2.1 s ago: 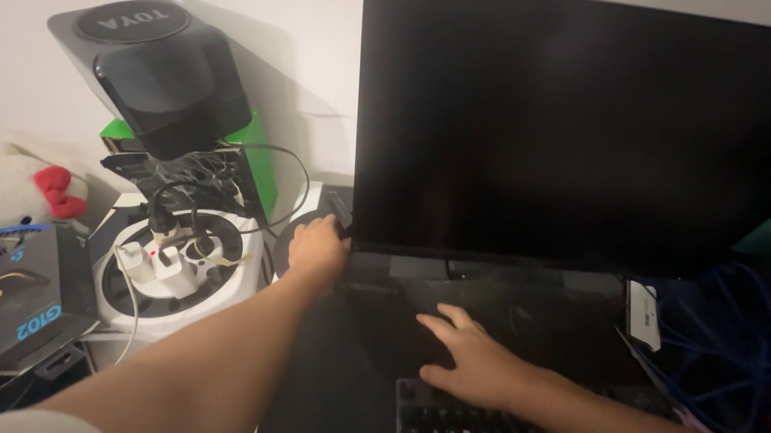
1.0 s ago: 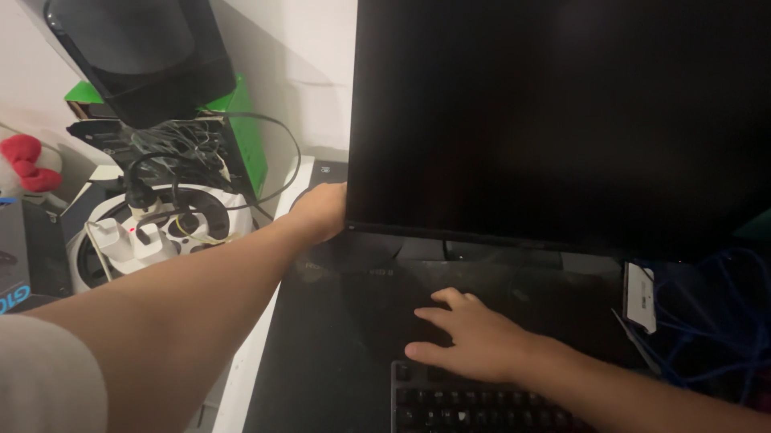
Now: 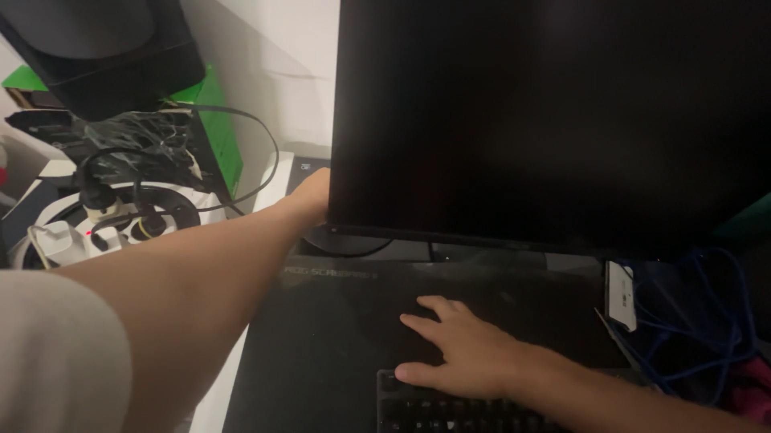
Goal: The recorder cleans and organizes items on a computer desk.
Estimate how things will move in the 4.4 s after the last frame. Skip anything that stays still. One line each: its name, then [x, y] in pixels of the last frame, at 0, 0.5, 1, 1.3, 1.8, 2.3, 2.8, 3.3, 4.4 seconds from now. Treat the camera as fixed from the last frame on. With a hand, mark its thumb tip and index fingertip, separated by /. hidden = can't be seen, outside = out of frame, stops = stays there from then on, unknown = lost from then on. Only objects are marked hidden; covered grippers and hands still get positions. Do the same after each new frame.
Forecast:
left hand: [366, 200]/[357, 198] [313, 209]/[315, 189] [298, 207]/[296, 202] [338, 219]/[333, 187] [362, 188]/[354, 191] [372, 187]/[369, 190] [370, 189]/[370, 192] [311, 290]/[307, 264] [337, 411]/[301, 327]
right hand: [404, 376]/[412, 322] [403, 381]/[420, 333] [406, 386]/[423, 335] [410, 385]/[420, 333] [409, 376]/[415, 332] [401, 376]/[410, 324] [403, 377]/[414, 327] [399, 394]/[406, 335] [402, 418]/[410, 347]

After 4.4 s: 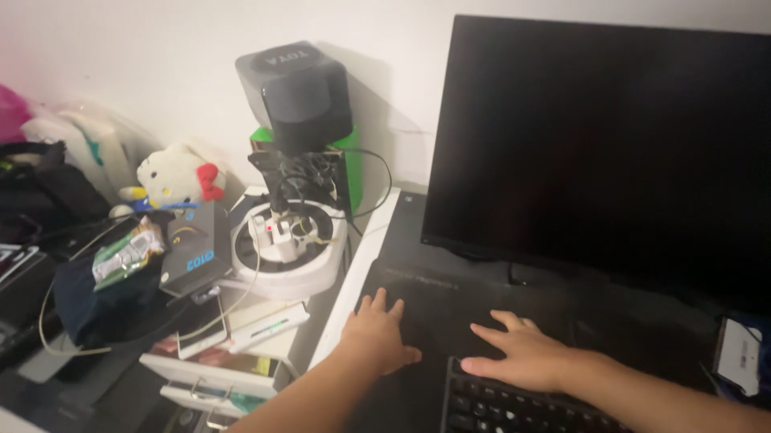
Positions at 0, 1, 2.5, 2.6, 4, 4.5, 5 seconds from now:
dark gray TOYA speaker: [299, 96] [299, 96] [315, 93] [315, 92] [389, 269] [405, 281] [405, 287]
left hand: [418, 358]/[397, 296] [252, 59]/[295, 80] [268, 48]/[305, 102] [273, 52]/[305, 102] [332, 331]/[276, 247] [343, 350]/[290, 250] [363, 253]/[373, 271]
right hand: [467, 368]/[480, 330] [341, 85]/[365, 90] [338, 40]/[346, 88] [336, 39]/[344, 86] [440, 219]/[402, 243] unknown

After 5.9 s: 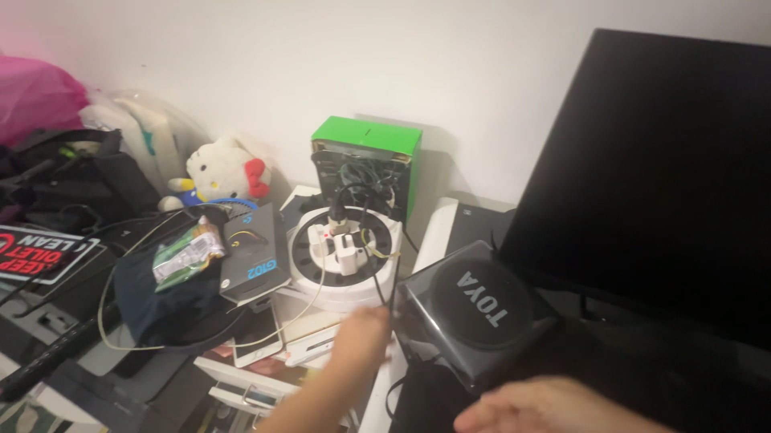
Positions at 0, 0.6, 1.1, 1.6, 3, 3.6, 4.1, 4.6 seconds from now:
dark gray TOYA speaker: [476, 319] [478, 321] [479, 314] [476, 314] [485, 314] [457, 305] [452, 312] [404, 292]
black power cable: [382, 295] [382, 305] [386, 317] [348, 380] [416, 278] stops
left hand: [391, 315]/[396, 324] [411, 384]/[407, 387] [415, 377]/[412, 386] [352, 309]/[351, 307] [404, 274]/[395, 260] [417, 266]/[415, 277] [416, 272]/[412, 297] [369, 234]/[403, 247]

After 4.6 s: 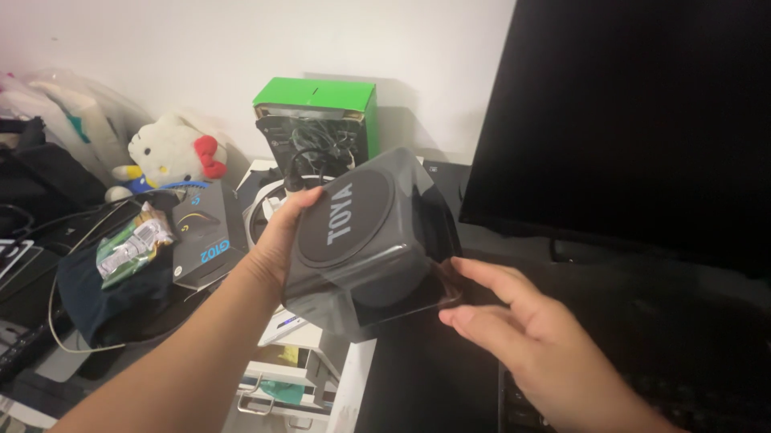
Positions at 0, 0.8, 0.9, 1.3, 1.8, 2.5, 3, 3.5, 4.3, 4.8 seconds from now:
dark gray TOYA speaker: [367, 247] [429, 288] [433, 289] [443, 281] [430, 272] [384, 204] [389, 175] [394, 160] [436, 153] [438, 167]
left hand: [318, 188]/[359, 199] [422, 214]/[438, 239] [436, 214]/[443, 239] [477, 184]/[450, 215] [354, 233]/[363, 246] [351, 158]/[375, 181] [364, 135]/[388, 159] [389, 130]/[407, 154] [427, 133]/[438, 156] [442, 126]/[432, 136]
right hand: [456, 320]/[451, 272] [514, 263]/[452, 313] [520, 271]/[451, 320] [517, 300]/[458, 323] [491, 268]/[482, 280] [449, 168]/[405, 198] [451, 144]/[420, 163] [403, 169]/[443, 133] [418, 190]/[421, 168] outside

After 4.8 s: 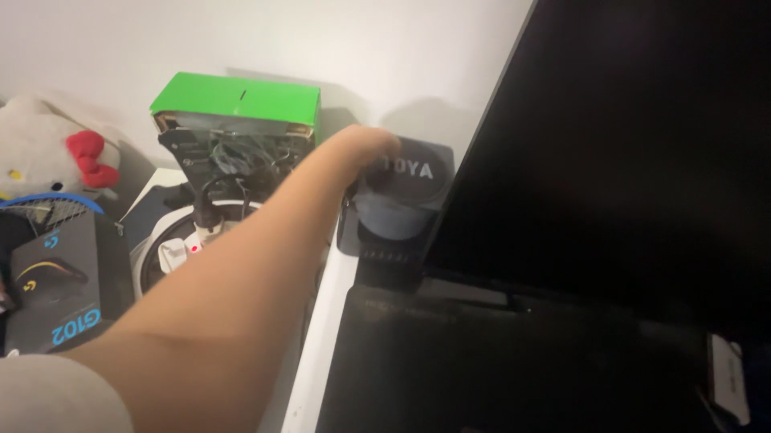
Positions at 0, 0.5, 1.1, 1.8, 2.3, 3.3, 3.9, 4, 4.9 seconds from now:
dark gray TOYA speaker: [395, 202] [399, 210] [399, 210] [399, 210] [399, 210] [399, 210] [413, 211] [409, 213] [394, 190]
black round-base stand with T-shaped top: hidden hidden hidden hidden hidden [466, 167] [466, 167] [466, 167] [492, 184]
left hand: [397, 149]/[383, 156] [417, 142]/[415, 139] [342, 213]/[354, 183] [340, 265]/[366, 226] [369, 256]/[394, 219] [406, 176]/[428, 159] [496, 184]/[515, 165] [513, 198]/[539, 173] [504, 200]/[525, 193]

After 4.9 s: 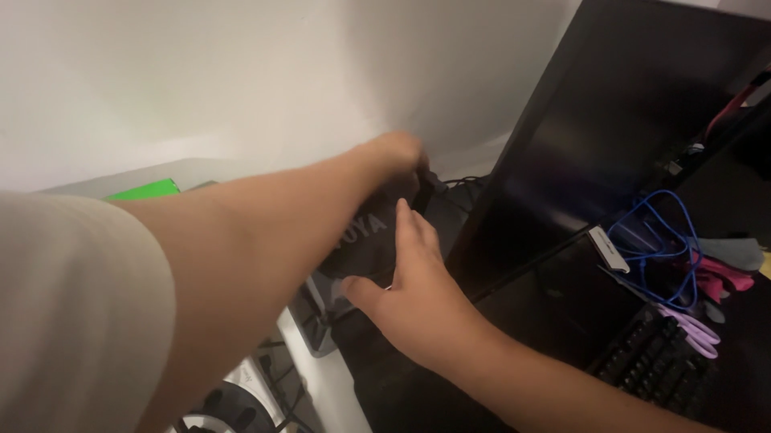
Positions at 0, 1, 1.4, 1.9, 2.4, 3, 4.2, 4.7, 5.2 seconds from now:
dark gray TOYA speaker: [355, 259] [339, 265] [321, 287] [321, 287] [325, 294] [342, 277] [352, 255] [350, 248] [360, 247]
black round-base stand with T-shaped top: [441, 210] [429, 185] [362, 185] [228, 242] [314, 241] [347, 217] [356, 198] [354, 198] [375, 196]
left hand: [409, 190]/[422, 176] [450, 134]/[445, 132] [396, 108]/[395, 101] [363, 155]/[376, 131] [382, 214]/[376, 149] [372, 206]/[331, 178] [374, 180]/[342, 170] [370, 166]/[354, 171] [378, 166]/[357, 188]
right hand: [342, 284]/[410, 200] [341, 301]/[386, 218] [345, 320]/[340, 263] [326, 347]/[315, 321] [336, 304]/[342, 329] [343, 283]/[356, 308] [373, 255]/[389, 256] [332, 256]/[359, 241] [344, 257]/[370, 260]

